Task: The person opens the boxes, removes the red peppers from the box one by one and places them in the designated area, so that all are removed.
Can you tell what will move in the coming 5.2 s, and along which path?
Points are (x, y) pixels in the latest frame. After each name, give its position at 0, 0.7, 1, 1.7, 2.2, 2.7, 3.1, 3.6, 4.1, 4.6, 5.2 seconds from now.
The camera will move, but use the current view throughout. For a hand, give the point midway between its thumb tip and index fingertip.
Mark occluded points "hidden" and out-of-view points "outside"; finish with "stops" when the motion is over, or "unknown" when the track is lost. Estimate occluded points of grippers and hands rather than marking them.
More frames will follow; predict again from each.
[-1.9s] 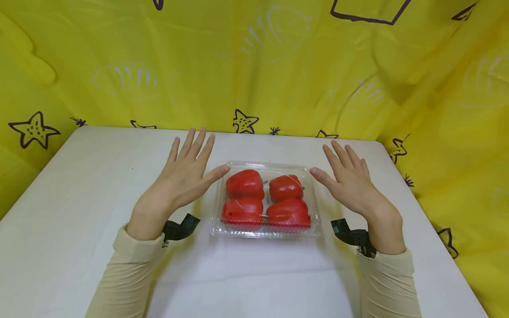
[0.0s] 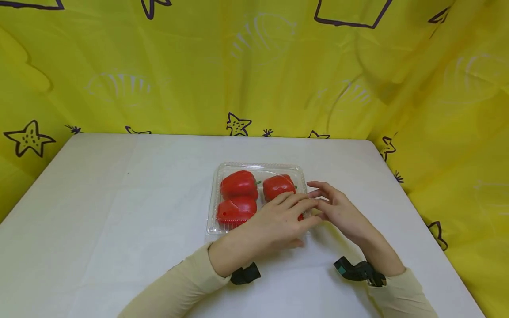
left hand: (317, 232) (313, 223) (314, 222) (311, 214) (311, 214) (312, 215) (299, 214) (267, 211) (246, 209) (227, 202) (229, 201)
right hand: (312, 192) (310, 197) (312, 203) (311, 204) (309, 204) (310, 204) (310, 200) (311, 196) (307, 199) stops

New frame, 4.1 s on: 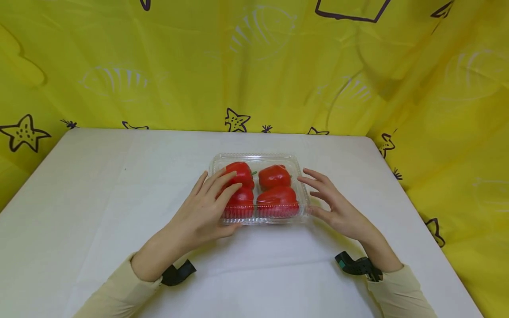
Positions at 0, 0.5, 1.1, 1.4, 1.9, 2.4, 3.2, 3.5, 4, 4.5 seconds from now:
left hand: (244, 206) (226, 198) (227, 198) (225, 196) (224, 197) (223, 194) (219, 195) (218, 195) (219, 194) (228, 194)
right hand: (306, 195) (305, 197) (305, 197) (305, 197) (305, 196) (305, 197) (305, 196) (305, 195) (308, 189) (311, 165)

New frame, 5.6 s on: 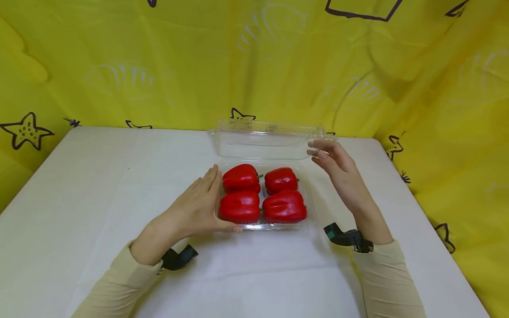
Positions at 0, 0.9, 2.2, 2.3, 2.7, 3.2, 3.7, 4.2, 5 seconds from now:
clear plastic clamshell box: (264, 181) (265, 181) (266, 192) (266, 192) (266, 190) stops
red bell pepper: (284, 207) (284, 207) (284, 207) (284, 207) (284, 207) (284, 207) (284, 207) (284, 207) (290, 217)
right hand: (319, 149) (321, 146) (312, 159) (312, 160) (313, 158) (312, 160) (303, 175) (290, 196) (285, 220)

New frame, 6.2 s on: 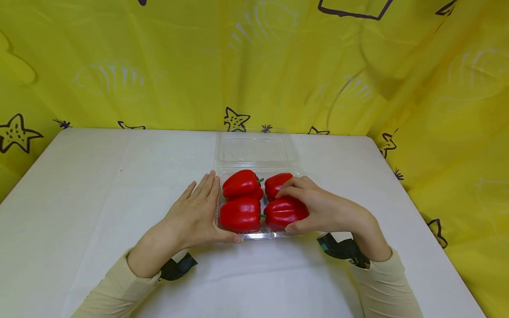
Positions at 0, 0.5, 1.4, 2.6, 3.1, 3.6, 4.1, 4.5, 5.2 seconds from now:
red bell pepper: (286, 213) (289, 212) (297, 194) (311, 165) (321, 158) (326, 158) (325, 160) stops
right hand: (284, 216) (287, 214) (296, 193) (313, 166) (323, 158) (327, 157) stops

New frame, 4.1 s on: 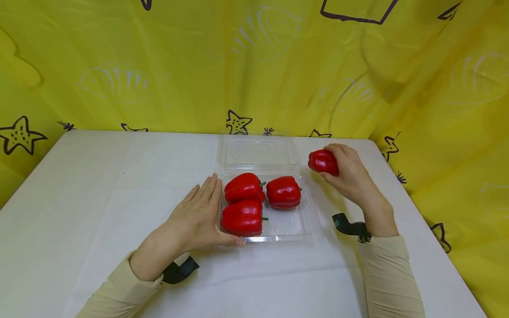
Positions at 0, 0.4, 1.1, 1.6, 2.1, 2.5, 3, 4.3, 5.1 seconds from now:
right hand: (329, 162) (328, 165) (328, 164) (327, 165) (328, 163) (329, 158) (321, 157) (288, 181) (279, 199)

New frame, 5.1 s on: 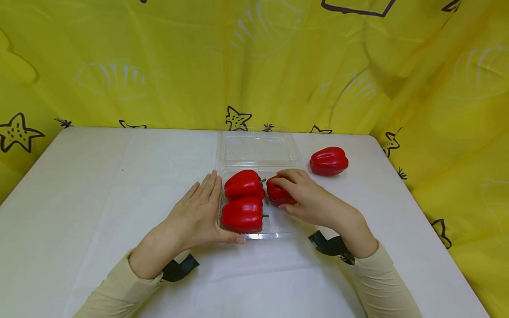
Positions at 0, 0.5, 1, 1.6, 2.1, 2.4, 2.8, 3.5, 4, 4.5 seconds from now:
red bell pepper: (283, 190) (283, 190) (283, 190) (284, 193) (285, 192) (287, 189) (291, 184) (301, 176) (315, 168) (328, 162)
right hand: (280, 196) (278, 198) (279, 197) (279, 198) (280, 196) (282, 192) (285, 187) (298, 177) (312, 170) (327, 163)

